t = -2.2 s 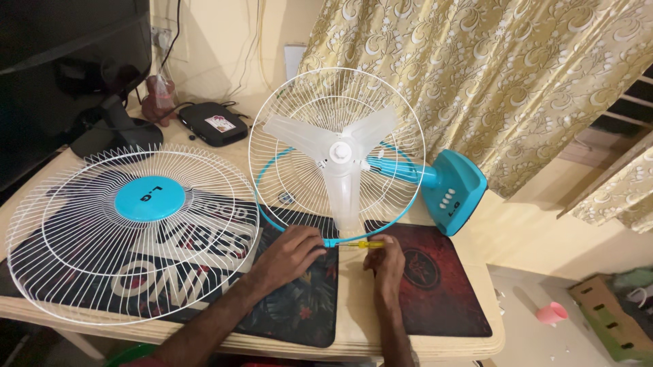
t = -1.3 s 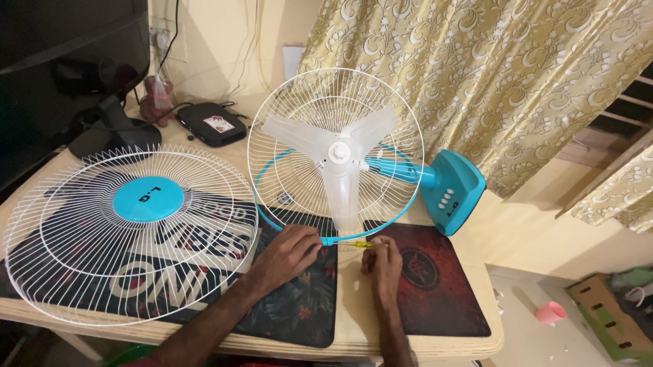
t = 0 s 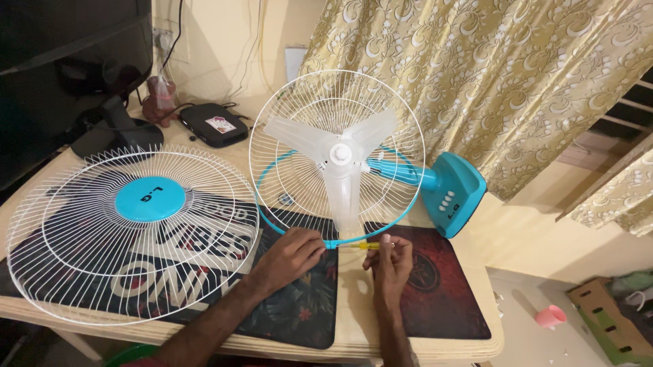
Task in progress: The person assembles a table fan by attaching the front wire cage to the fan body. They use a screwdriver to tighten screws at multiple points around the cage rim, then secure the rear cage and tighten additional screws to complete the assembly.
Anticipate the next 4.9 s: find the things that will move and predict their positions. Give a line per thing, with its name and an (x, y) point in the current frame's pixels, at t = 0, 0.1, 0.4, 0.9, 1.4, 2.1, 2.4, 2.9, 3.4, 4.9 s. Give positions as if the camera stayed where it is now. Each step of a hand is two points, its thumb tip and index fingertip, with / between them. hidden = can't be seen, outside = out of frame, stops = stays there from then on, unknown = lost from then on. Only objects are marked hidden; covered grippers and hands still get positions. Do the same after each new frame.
yellow screwdriver: (365, 246) (365, 244) (365, 244) (367, 247) (366, 247) (365, 247) (365, 245) (371, 247) (381, 255) (427, 172)
blue plastic fan rim ring: (338, 193) (337, 192) (337, 192) (338, 192) (338, 192) (338, 191) (338, 192) (341, 193) (335, 183) (337, 153)
left hand: (321, 254)/(321, 247) (321, 253)/(321, 244) (319, 253)/(320, 246) (318, 253)/(319, 246) (319, 252)/(320, 244) (319, 251)/(320, 242) (321, 252)/(320, 244) (312, 253)/(326, 239) (313, 260)/(328, 246) (255, 144)/(254, 144)
right hand: (387, 238)/(386, 237) (387, 241)/(381, 237) (387, 239)/(375, 249) (399, 245)/(376, 244) (384, 240)/(379, 252) (387, 237)/(377, 260) (383, 239)/(373, 252) (401, 234)/(384, 234) (404, 230)/(399, 235) (421, 171)/(430, 170)

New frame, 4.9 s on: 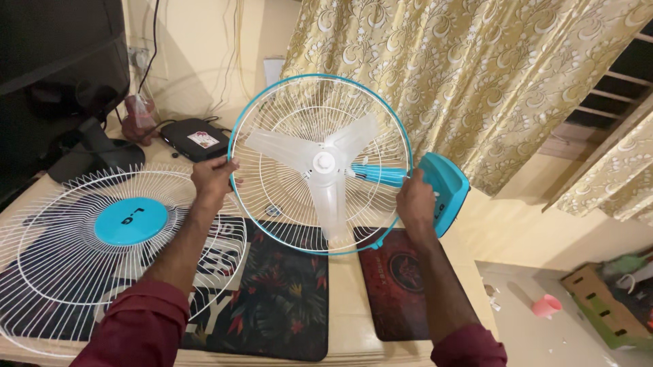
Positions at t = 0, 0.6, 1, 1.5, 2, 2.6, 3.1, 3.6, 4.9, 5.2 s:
blue plastic fan rim ring: (320, 164) (318, 167) (317, 165) (317, 170) stops
left hand: (237, 161)/(237, 160) (237, 160)/(231, 158) (236, 158)/(230, 159) (236, 145)/(229, 147) (234, 140)/(229, 147) (235, 139)/(230, 145) (233, 134)/(227, 146) (233, 135)/(228, 149) (238, 138)/(231, 148) (239, 140)/(232, 147)
right hand: (403, 177)/(412, 176) (403, 163)/(408, 156) (401, 151)/(406, 137) (399, 139)/(402, 130) (381, 115)/(383, 108) (334, 79)/(329, 81) (320, 87)/(325, 82) (293, 83)/(287, 87) (305, 97)/(301, 82) (366, 107)/(373, 107)

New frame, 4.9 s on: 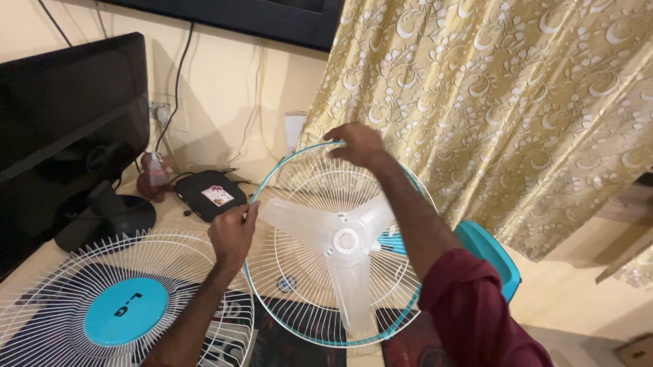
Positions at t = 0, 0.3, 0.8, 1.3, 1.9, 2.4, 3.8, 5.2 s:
yellow screwdriver: hidden hidden hidden hidden (443, 328) (438, 343) (412, 361) (406, 329)
blue plastic fan rim ring: (335, 242) (338, 238) (343, 240) (341, 238) (342, 230) stops
left hand: (258, 203)/(251, 212) (259, 204)/(252, 210) (258, 207)/(251, 209) (254, 211)/(249, 214) (259, 248)/(250, 235) (264, 270)/(256, 251) (259, 273)/(249, 258) (289, 299)/(249, 272)
right hand: (330, 157)/(326, 140) (396, 165)/(403, 164) (409, 184)/(416, 177) (419, 188)/(428, 184) (428, 272)/(436, 275) (425, 282)/(430, 291) (389, 314)/(401, 309) (385, 315)/(395, 313)

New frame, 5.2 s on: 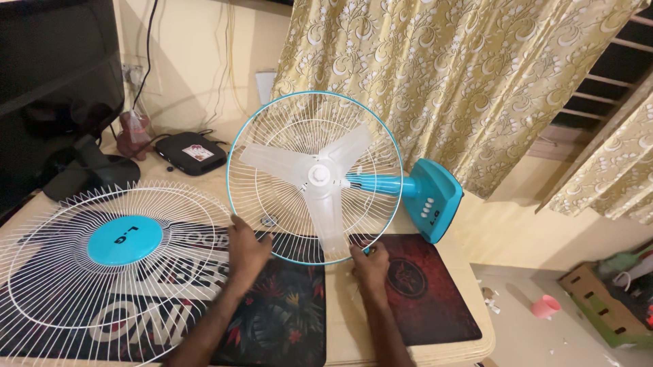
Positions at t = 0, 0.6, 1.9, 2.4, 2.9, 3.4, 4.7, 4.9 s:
yellow screwdriver: (370, 255) (371, 285) (383, 283) (372, 288) (373, 287) (375, 277) (380, 249) (379, 248)
left hand: (268, 234)/(230, 213) (270, 241)/(233, 218) (285, 255)/(246, 228) (279, 255)/(240, 229) (320, 270)/(301, 247) (340, 266)/(344, 257) stops
right hand: (352, 244)/(362, 243) (366, 241)/(367, 248) (364, 246)/(370, 249) (357, 247)/(364, 252) (358, 246)/(364, 255) (382, 250)/(379, 248) (397, 240)/(399, 232) (396, 238)/(398, 232)

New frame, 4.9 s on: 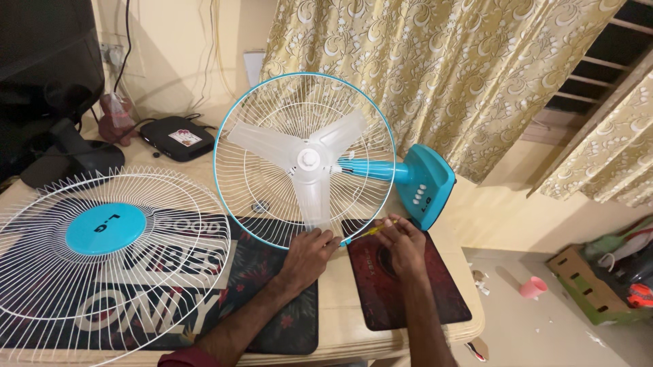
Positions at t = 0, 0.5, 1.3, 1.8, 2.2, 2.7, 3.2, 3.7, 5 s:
blue plastic fan rim ring: (304, 161) (304, 161) (304, 161) (304, 162) (306, 161) (307, 162) (306, 162) (305, 160) (311, 184)
left hand: (329, 251)/(338, 239) (331, 250)/(337, 239) (331, 250)/(337, 241) (332, 251)/(338, 240) (331, 250)/(338, 240) (332, 250)/(338, 241) (334, 251)/(338, 241) (332, 250)/(337, 239) (340, 259)/(342, 241)

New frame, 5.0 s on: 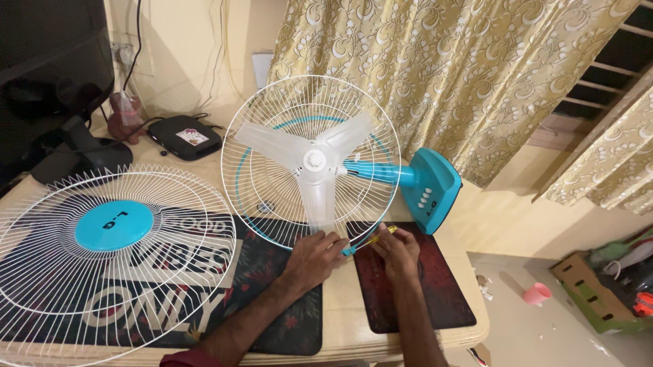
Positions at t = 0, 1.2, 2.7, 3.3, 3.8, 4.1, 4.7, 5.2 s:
blue plastic fan rim ring: (315, 185) (313, 197) stops

